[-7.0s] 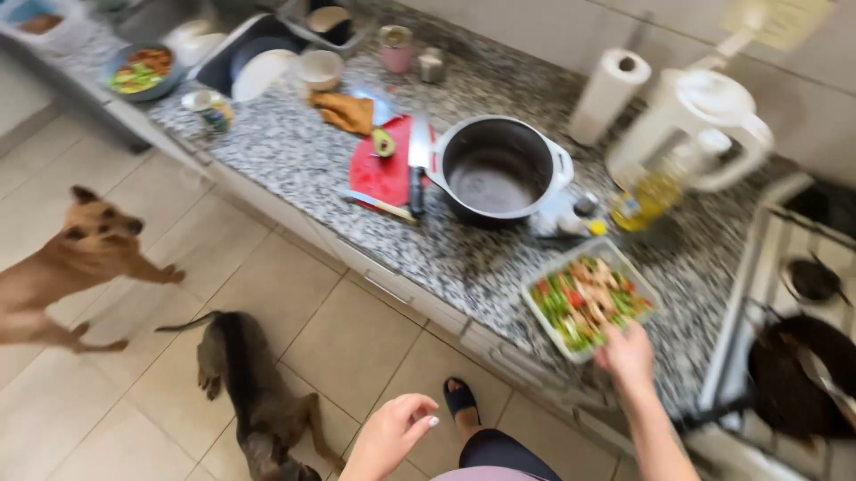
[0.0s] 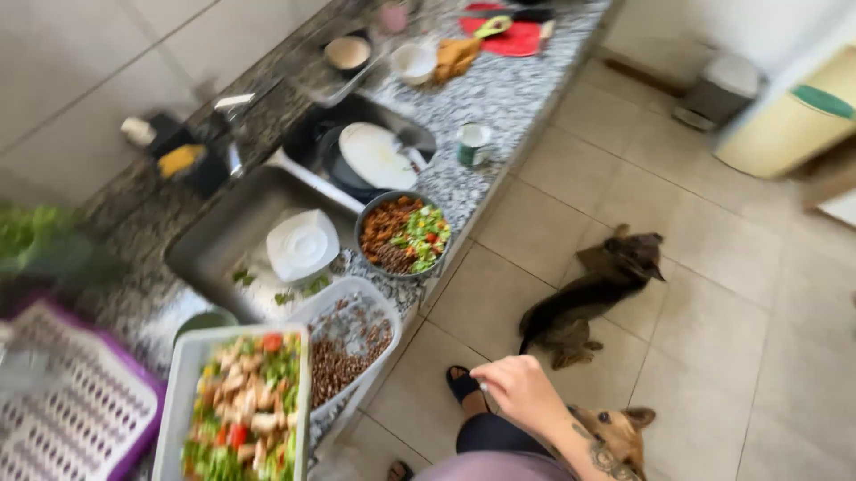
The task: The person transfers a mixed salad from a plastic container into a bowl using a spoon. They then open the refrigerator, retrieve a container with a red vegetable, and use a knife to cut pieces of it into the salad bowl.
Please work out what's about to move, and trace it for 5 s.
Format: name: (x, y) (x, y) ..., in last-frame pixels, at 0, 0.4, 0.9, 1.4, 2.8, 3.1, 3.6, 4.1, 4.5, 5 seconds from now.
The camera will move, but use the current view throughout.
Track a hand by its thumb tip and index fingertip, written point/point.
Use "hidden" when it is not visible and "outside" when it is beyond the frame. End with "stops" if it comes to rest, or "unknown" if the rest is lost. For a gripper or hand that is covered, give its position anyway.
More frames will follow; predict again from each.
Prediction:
translucent rectangular salad container: hidden (263, 459) outside outside outside outside outside outside outside outside
right hand: (484, 389)/(473, 382) (457, 326)/(443, 324) (306, 436)/(290, 443) (272, 445)/(259, 447) outside outside outside outside outside (197, 475)/outside

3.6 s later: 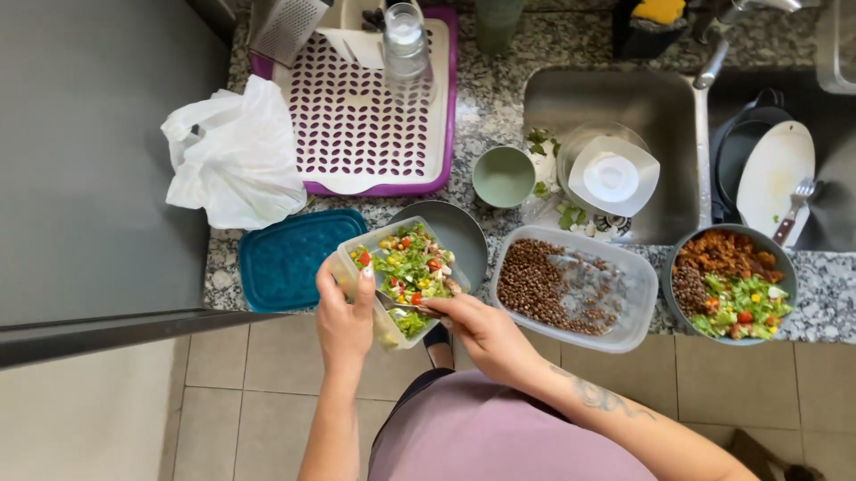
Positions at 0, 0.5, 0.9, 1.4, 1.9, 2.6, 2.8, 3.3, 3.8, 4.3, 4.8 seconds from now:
metal spoon with wooden handle: (412, 307) (428, 270) (430, 284) (438, 278) (433, 321) (451, 288) (459, 277) (456, 279) (451, 230) (457, 232) (448, 251)
left hand: (366, 267)/(336, 256) (375, 266)/(335, 252) (385, 259)/(339, 242) (385, 256)/(340, 236) (383, 253)/(342, 229) (402, 248)/(353, 223) (404, 250)/(351, 217) (412, 258)/(360, 213) (420, 268)/(375, 211) (430, 285)/(396, 218) (423, 299)/(401, 226)
right hand: (445, 315)/(424, 300) (456, 285)/(438, 268) (468, 303)/(445, 281) (476, 286)/(456, 274) (462, 311)/(441, 303) (482, 290)/(467, 281) (492, 286)/(474, 277) (485, 281)/(471, 277) (478, 247)/(460, 230) (478, 247)/(466, 232) (477, 256)/(459, 247)

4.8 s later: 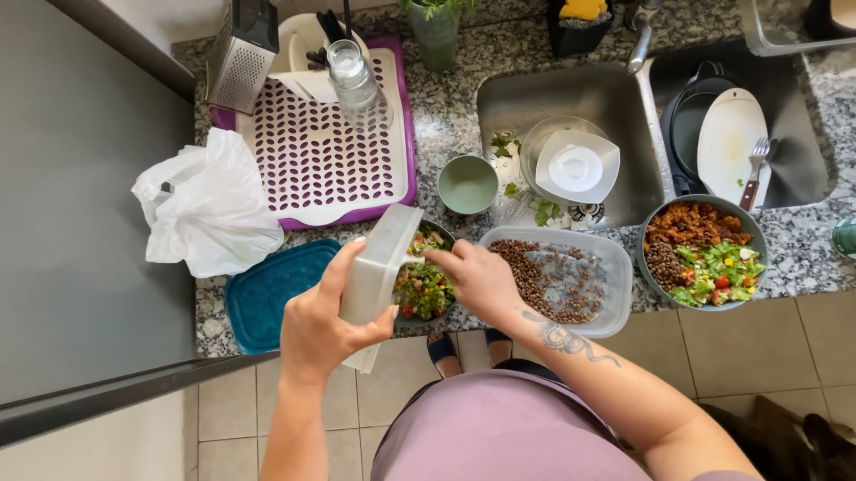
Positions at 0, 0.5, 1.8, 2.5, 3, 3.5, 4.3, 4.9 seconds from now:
translucent rectangular salad container: (376, 281) (371, 280) (338, 284) (305, 280) (336, 254) (346, 263) (355, 275) (355, 277)
metal spoon with wooden handle: (419, 259) (411, 267) (448, 267) (472, 272) (401, 222) (385, 245) (391, 262) (383, 254)
left hand: (393, 309)/(360, 242) (387, 308)/(353, 241) (347, 298)/(295, 247) (302, 300)/(247, 256) (285, 285)/(252, 246) (280, 283)/(254, 238) (319, 289)/(282, 229) (341, 289)/(302, 230)
right hand: (447, 260)/(429, 253) (447, 271)/(424, 267) (469, 261)/(452, 263) (495, 266)/(479, 267) (430, 235)/(413, 221) (403, 249)/(370, 248) (424, 249)/(402, 256) (423, 247)/(399, 254)

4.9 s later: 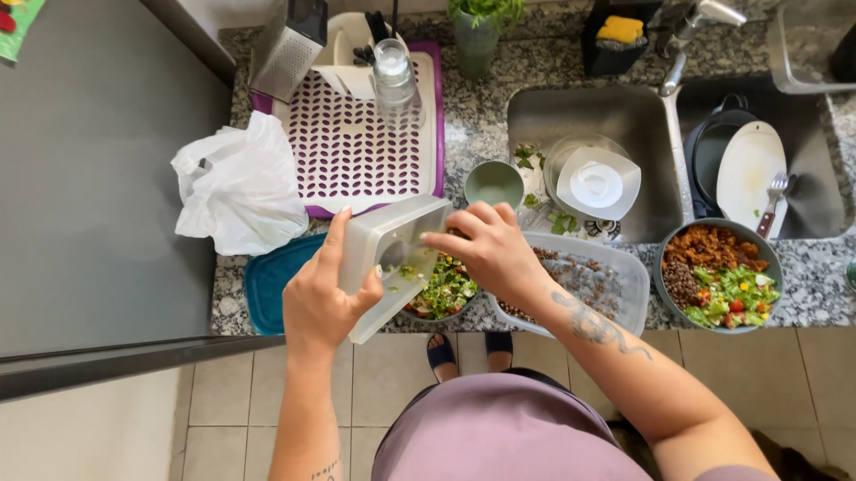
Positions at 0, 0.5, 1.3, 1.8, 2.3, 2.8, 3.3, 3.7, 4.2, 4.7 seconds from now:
translucent rectangular salad container: (392, 263) (391, 267) (393, 262) (345, 272) (317, 292) (311, 308) (328, 301) (334, 292) (317, 293) (292, 265)
metal spoon with wooden handle: (416, 246) (420, 262) (450, 255) (441, 276) (469, 265) (433, 235) (452, 240) (436, 252) (475, 248) (484, 285)
left hand: (378, 273)/(347, 213) (393, 278)/(355, 218) (405, 282)/(366, 226) (349, 286)/(299, 234) (318, 307)/(265, 264) (308, 323)/(255, 286) (320, 321)/(270, 281) (323, 312)/(274, 270) (305, 317)/(251, 277) (241, 293)/(233, 281)
right hand: (454, 243)/(432, 247) (450, 263)/(426, 263) (483, 262)/(460, 255) (480, 273)/(450, 272) (500, 266)/(475, 261) (441, 222)/(425, 226) (460, 229)/(454, 238) (476, 231)/(442, 242) (511, 247)/(480, 244) (520, 305)/(504, 288)

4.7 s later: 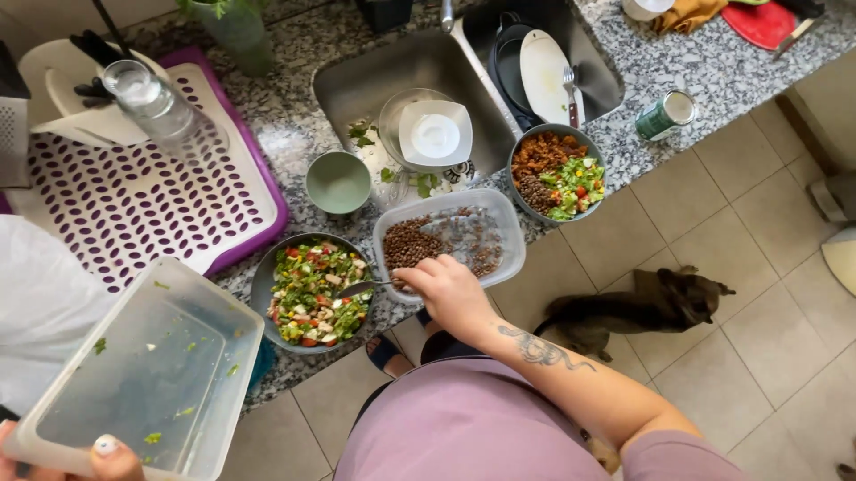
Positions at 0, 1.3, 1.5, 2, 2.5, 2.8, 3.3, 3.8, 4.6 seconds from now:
translucent rectangular salad container: (144, 378) (95, 455) (100, 445) (105, 439) (128, 410) (152, 368) (458, 189) (555, 36) (613, 32)
metal spoon with wooden handle: (380, 283) (385, 270) (379, 274) (365, 291) (378, 310) (380, 287) (491, 168) (570, 32) (652, 47)
left hand: (84, 453)/(64, 444) outside outside (79, 479)/(2, 466) (83, 461)/(25, 438) (98, 435)/(48, 415) (411, 223)/(388, 209) (516, 53)/(507, 57) (556, 119)/(538, 108)
right hand: (422, 284)/(400, 276) (399, 291)/(377, 279) (388, 299)/(367, 285) (388, 311)/(366, 299) (381, 323)/(374, 350) (396, 308)/(379, 300) (543, 189)/(530, 163) (721, 130)/(713, 117) (684, 107)/(719, 76)

